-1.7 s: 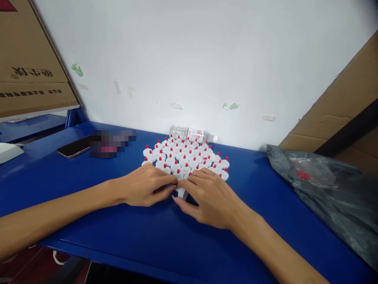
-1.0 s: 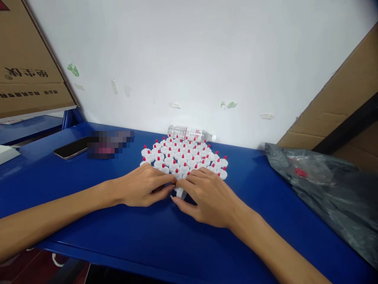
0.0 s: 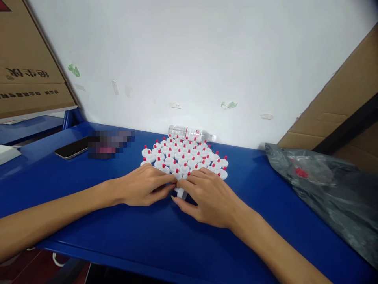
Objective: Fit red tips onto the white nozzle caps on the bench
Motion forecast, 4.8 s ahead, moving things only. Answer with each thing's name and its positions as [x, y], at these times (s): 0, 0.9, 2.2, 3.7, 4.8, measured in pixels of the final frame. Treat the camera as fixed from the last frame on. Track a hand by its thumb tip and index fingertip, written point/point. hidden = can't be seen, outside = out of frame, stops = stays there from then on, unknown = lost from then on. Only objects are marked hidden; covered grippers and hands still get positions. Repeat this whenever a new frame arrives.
white nozzle cap: [181, 192] [181, 191] hidden [223, 160] [221, 162]
left hand: [171, 187]/[172, 190] [172, 188]/[174, 188] [167, 181]/[158, 190] [172, 192]/[173, 193] [172, 191]/[173, 193]
right hand: [174, 198]/[177, 189] [175, 197]/[177, 186] [192, 175]/[187, 169] [221, 159]/[219, 157] [218, 160]/[218, 161]

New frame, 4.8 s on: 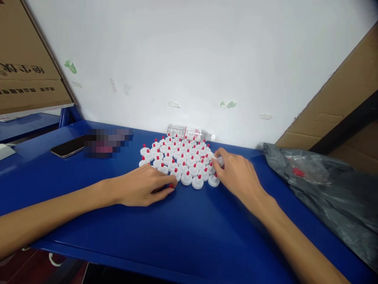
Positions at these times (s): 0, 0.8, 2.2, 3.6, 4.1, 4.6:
right hand: [216, 160]/[217, 160] [217, 160]/[217, 160] [215, 161]/[216, 166] stops

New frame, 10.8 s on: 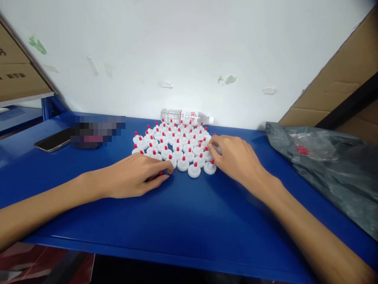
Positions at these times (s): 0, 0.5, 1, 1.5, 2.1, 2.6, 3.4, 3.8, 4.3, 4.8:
white nozzle cap: [218, 150] [218, 150] [219, 151] [220, 149] [219, 150] [219, 149] [218, 160] stops
left hand: [167, 178]/[167, 180] [167, 177]/[168, 179] [166, 178]/[168, 179] [166, 178]/[165, 180] [166, 177]/[166, 180] [166, 177]/[166, 180] [165, 178]/[166, 180] [165, 175]/[168, 179] [166, 174]/[171, 175] [157, 162]/[164, 166]
right hand: [214, 146]/[212, 151] [215, 147]/[213, 151] [216, 146]/[215, 151] [216, 145]/[216, 150] [217, 147]/[217, 152] [216, 147]/[216, 152] [217, 139]/[216, 144] [230, 134]/[231, 139] [227, 138]/[229, 144] [218, 152]/[219, 152]

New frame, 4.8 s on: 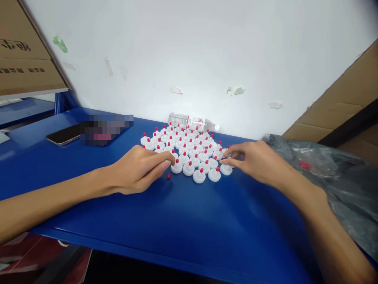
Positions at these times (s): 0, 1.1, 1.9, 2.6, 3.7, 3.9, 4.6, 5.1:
white nozzle cap: hidden [185, 155] [167, 163] [175, 167] [183, 175] stops
small red tip: hidden hidden [181, 166] [172, 168] [185, 174] [179, 176] [174, 173] [171, 177]
left hand: [166, 164]/[171, 168] [171, 173]/[178, 155] [169, 166]/[177, 155] [167, 161]/[182, 160] [169, 177]/[177, 173] [172, 180]/[176, 173] [171, 176]/[177, 173] [174, 179]/[174, 176]
right hand: [224, 160]/[223, 160] [194, 167]/[187, 163] [183, 182]/[176, 175] [184, 174]/[179, 165] [184, 172]/[184, 170] [182, 174]/[183, 169] [186, 169]/[181, 161] [184, 172]/[181, 166]

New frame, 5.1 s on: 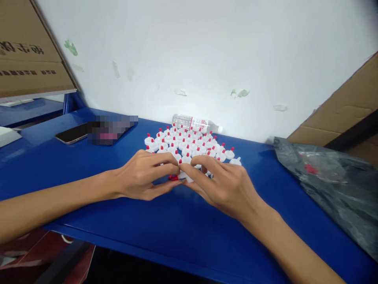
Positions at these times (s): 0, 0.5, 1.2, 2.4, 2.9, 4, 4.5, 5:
white nozzle cap: [185, 174] [187, 176] [186, 181] [186, 182] [186, 182] [185, 183] [185, 182] [188, 166]
left hand: [178, 180]/[178, 177] [177, 178]/[178, 176] [174, 179]/[171, 183] [176, 180]/[173, 184] [175, 181]/[173, 184] [177, 182]/[175, 182] [176, 180]/[163, 188] [176, 168]/[160, 184]
right hand: [188, 173]/[185, 167] [184, 179]/[184, 169] [180, 188]/[184, 174] [181, 188]/[184, 177] [180, 189]/[184, 177] [180, 189]/[185, 178] [182, 184]/[183, 177] [194, 170]/[186, 169]

